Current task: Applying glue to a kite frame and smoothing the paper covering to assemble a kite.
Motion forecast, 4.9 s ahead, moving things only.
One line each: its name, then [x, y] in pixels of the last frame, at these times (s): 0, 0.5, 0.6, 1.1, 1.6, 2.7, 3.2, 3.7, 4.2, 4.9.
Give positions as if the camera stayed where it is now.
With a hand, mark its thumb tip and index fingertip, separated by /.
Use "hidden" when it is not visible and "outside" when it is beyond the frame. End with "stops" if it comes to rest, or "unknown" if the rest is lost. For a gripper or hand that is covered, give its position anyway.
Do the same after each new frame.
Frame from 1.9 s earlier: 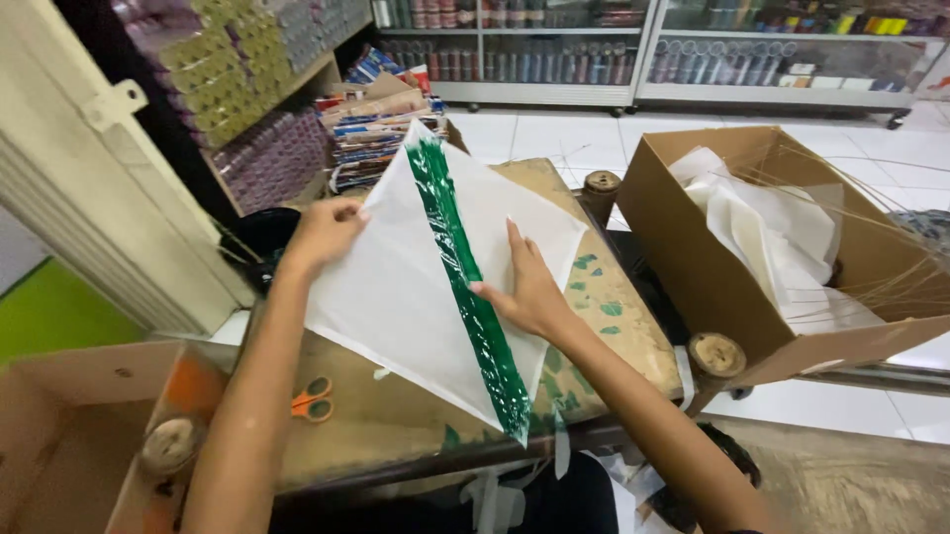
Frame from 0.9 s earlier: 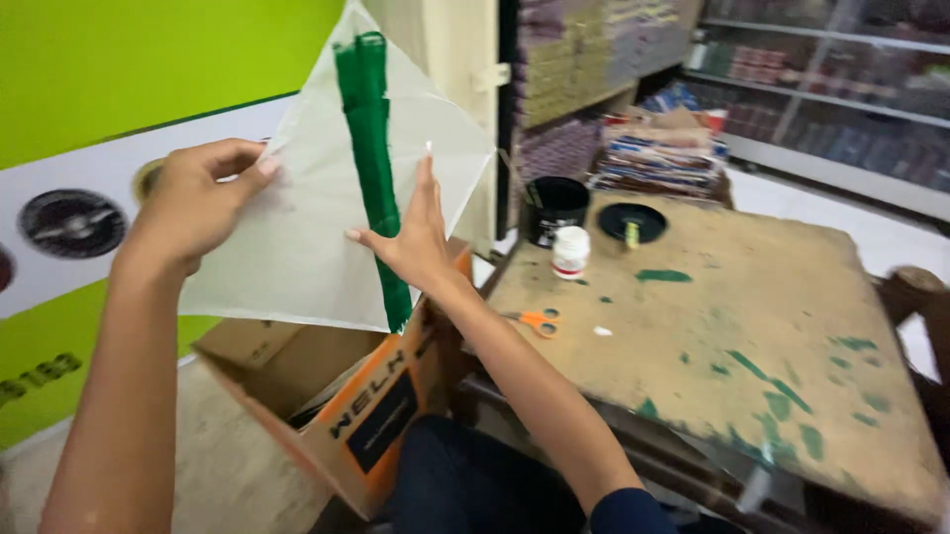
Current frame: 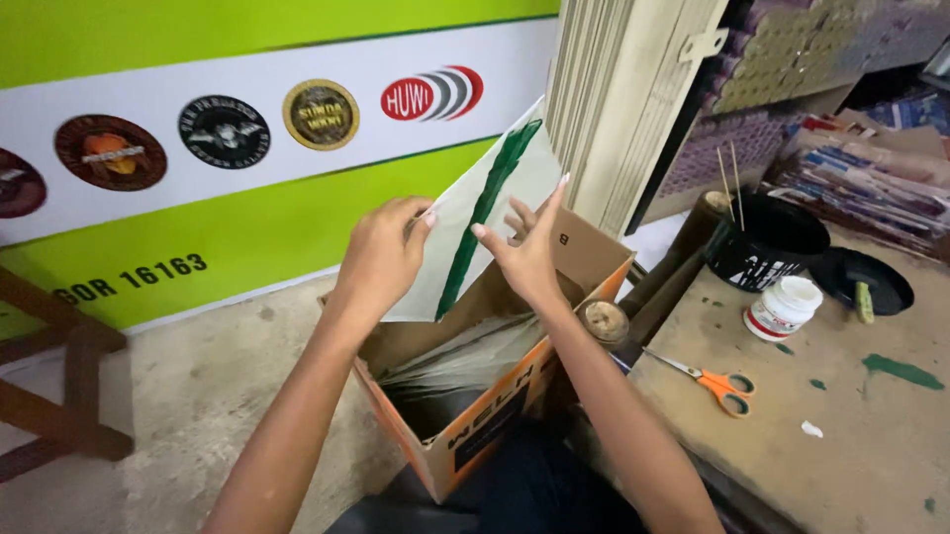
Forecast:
white kite with green stripe: [472, 225] [465, 281] [467, 297] [486, 343] [486, 343] hidden hidden hidden hidden hidden
left hand: [427, 219]/[438, 206] [439, 273]/[445, 268] [440, 290]/[448, 283] [483, 271]/[495, 259] [534, 243]/[531, 243] outside outside outside outside outside
right hand: [471, 230]/[567, 186] [500, 246]/[552, 195] [499, 254]/[542, 199] [531, 276]/[549, 238] [570, 277]/[589, 244] outside outside outside outside outside

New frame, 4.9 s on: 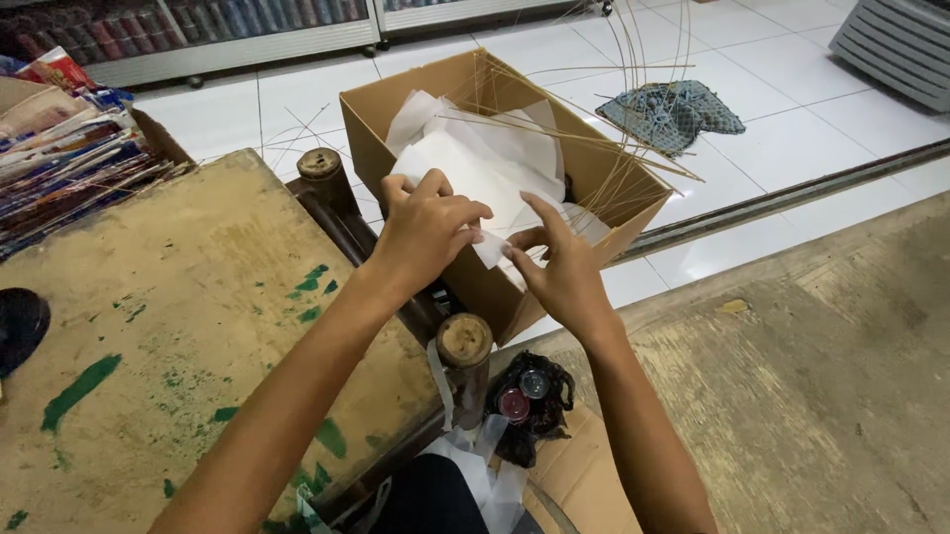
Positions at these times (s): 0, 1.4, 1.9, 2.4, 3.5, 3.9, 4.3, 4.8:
white paper sheet: [478, 175] [321, 166] [235, 205] [233, 260] [240, 179] [258, 234] [152, 293] [66, 382]
white paper sheet: hidden [484, 192] [484, 192] [484, 192] [500, 172] [507, 199] [465, 222] [465, 222]
left hand: [479, 237]/[482, 223] [139, 112]/[107, 90] [6, 166]/outside [61, 202]/[7, 181] outside outside outside outside
right hand: [507, 254]/[522, 191] [380, 183]/[393, 118] [283, 161]/[276, 97] [231, 191]/[216, 111] [601, 160]/[622, 115] [365, 252]/[364, 179] [158, 244]/[62, 162] [58, 265]/outside

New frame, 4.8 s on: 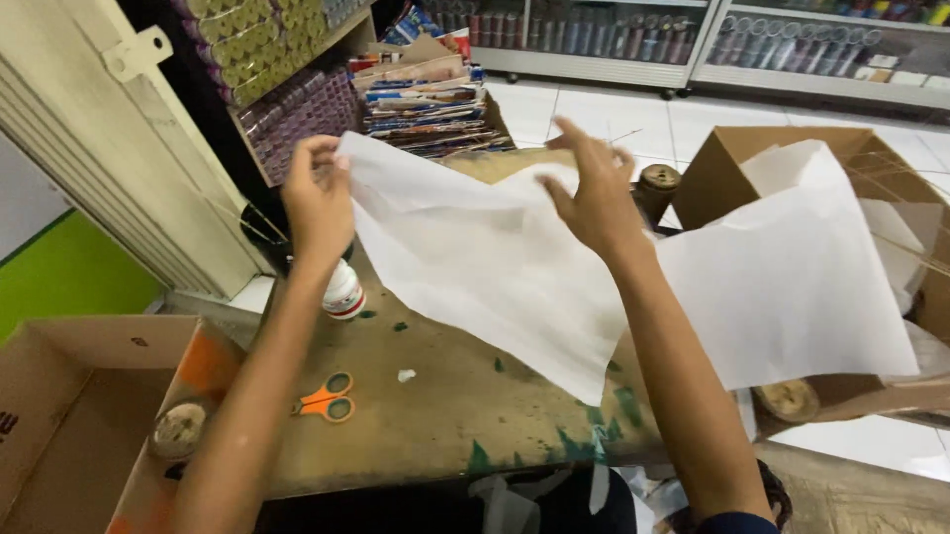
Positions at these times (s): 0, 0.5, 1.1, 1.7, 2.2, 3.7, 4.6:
white paper sheet: [490, 260] [477, 281] [486, 278] [475, 394] [505, 344] [514, 298] [533, 292]
white paper sheet: [787, 282] [787, 282] [787, 282] [787, 282] [787, 282] [787, 282] [847, 262]
left hand: [340, 160]/[334, 143] [352, 174]/[346, 156] [358, 204]/[326, 174] [227, 276]/[134, 227] [142, 115]/outside [475, 292]/[455, 243] [561, 326]/[561, 285]
right hand: [542, 182]/[555, 117] [527, 205]/[534, 158] [586, 182]/[615, 135] [727, 311]/[870, 321] [803, 149]/outside [506, 334]/[508, 287] [653, 302]/[677, 246]

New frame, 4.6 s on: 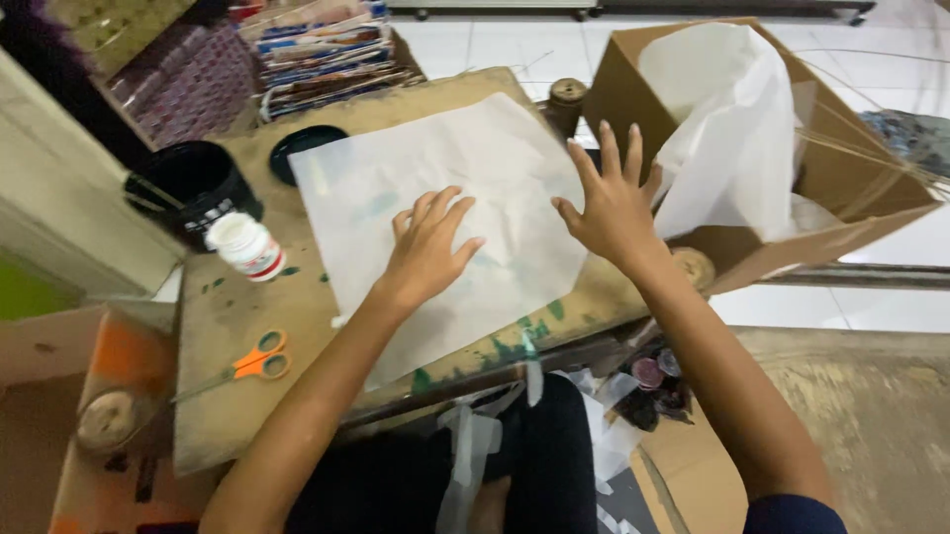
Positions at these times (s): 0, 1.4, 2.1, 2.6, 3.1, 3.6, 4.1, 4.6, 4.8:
white paper sheet: [445, 215] [475, 191] [449, 231] [445, 229] [442, 233] [441, 226] [468, 246] [483, 265] [469, 253]
white paper sheet: [727, 141] [756, 156] [768, 151] stops
left hand: [478, 243]/[473, 204] [722, 155]/[726, 136] [428, 264]/[391, 228] [434, 271]/[406, 227] [549, 285]/[551, 237] [534, 278]/[533, 236] [497, 272]/[492, 221] [443, 323]/[439, 255] [425, 305]/[421, 235]
right hand: [559, 205]/[572, 146] [761, 193]/[758, 172] [505, 252]/[499, 204] [570, 239]/[578, 186] [593, 239]/[611, 189] [601, 249]/[604, 201] [622, 235]/[641, 177] [450, 277]/[437, 227] [437, 271]/[434, 218]

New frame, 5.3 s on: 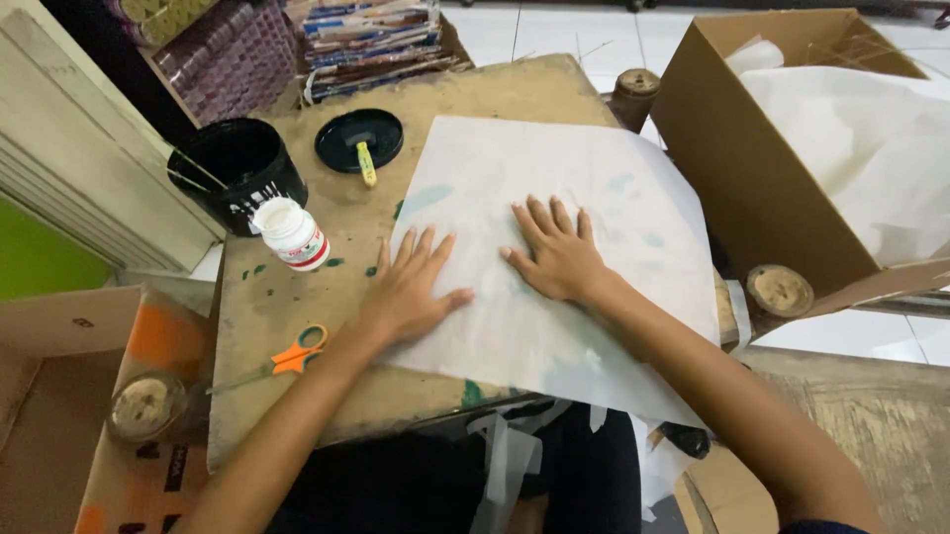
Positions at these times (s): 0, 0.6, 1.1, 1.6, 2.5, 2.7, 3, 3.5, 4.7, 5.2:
white paper sheet: [546, 260] [503, 241] [496, 248] [506, 253] [499, 226] [499, 226] [499, 226] [495, 248] [480, 238] [488, 249]
black round lid with yellow-handled brush: [359, 141] [359, 141] [359, 141] [359, 141] [344, 132] [327, 134] [319, 138] stops
left hand: [475, 292]/[454, 239] [419, 243]/[401, 188] [435, 265]/[419, 215] [416, 235]/[408, 186] [326, 133]/[315, 111] [307, 126]/[295, 109] [316, 136]/[305, 112] [454, 245]/[430, 201] [446, 267]/[419, 213] [449, 292]/[427, 225]
right hand: [505, 250]/[515, 208] [513, 243]/[514, 195] [520, 236]/[521, 184] [501, 233]/[498, 181] [375, 164]/[368, 101] [358, 166]/[356, 100] [389, 143]/[380, 90] [515, 244]/[511, 192] [543, 259]/[545, 205] [536, 242]/[537, 190]

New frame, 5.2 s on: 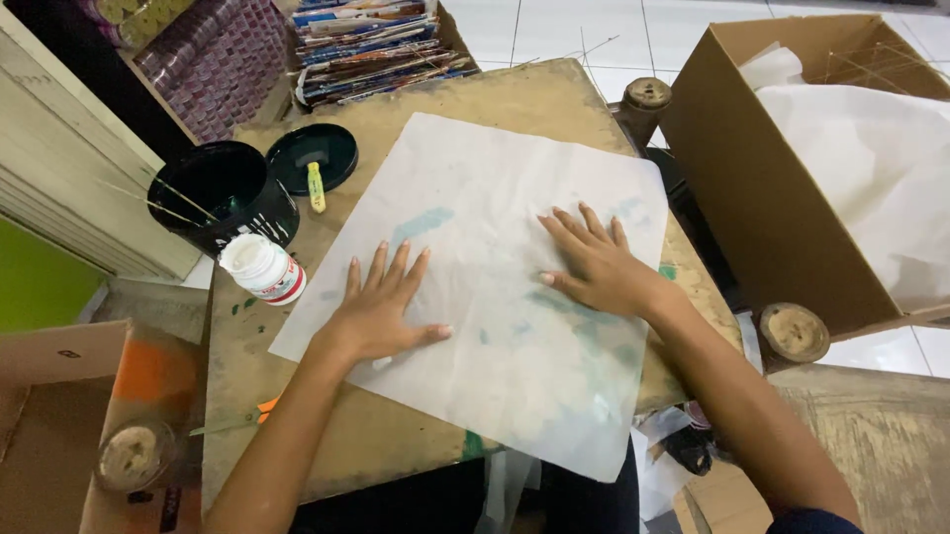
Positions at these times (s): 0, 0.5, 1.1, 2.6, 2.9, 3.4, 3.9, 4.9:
white paper sheet: [490, 282] [488, 281] [490, 276] [548, 147] [517, 166] [486, 222] [483, 218] [501, 224]
left hand: [450, 331]/[426, 255] [449, 328]/[425, 251] [484, 341]/[471, 262] [361, 53]/[369, 78] [332, 81]/[277, 24] [467, 274]/[438, 231] [500, 296]/[480, 243] [458, 280]/[481, 228]
right hand: [541, 278]/[543, 219] [553, 260]/[556, 207] [564, 351]/[541, 284] [480, 237]/[487, 142] [448, 189]/[448, 117] [471, 206]/[468, 161] [597, 283]/[603, 233] [580, 350]/[618, 246]

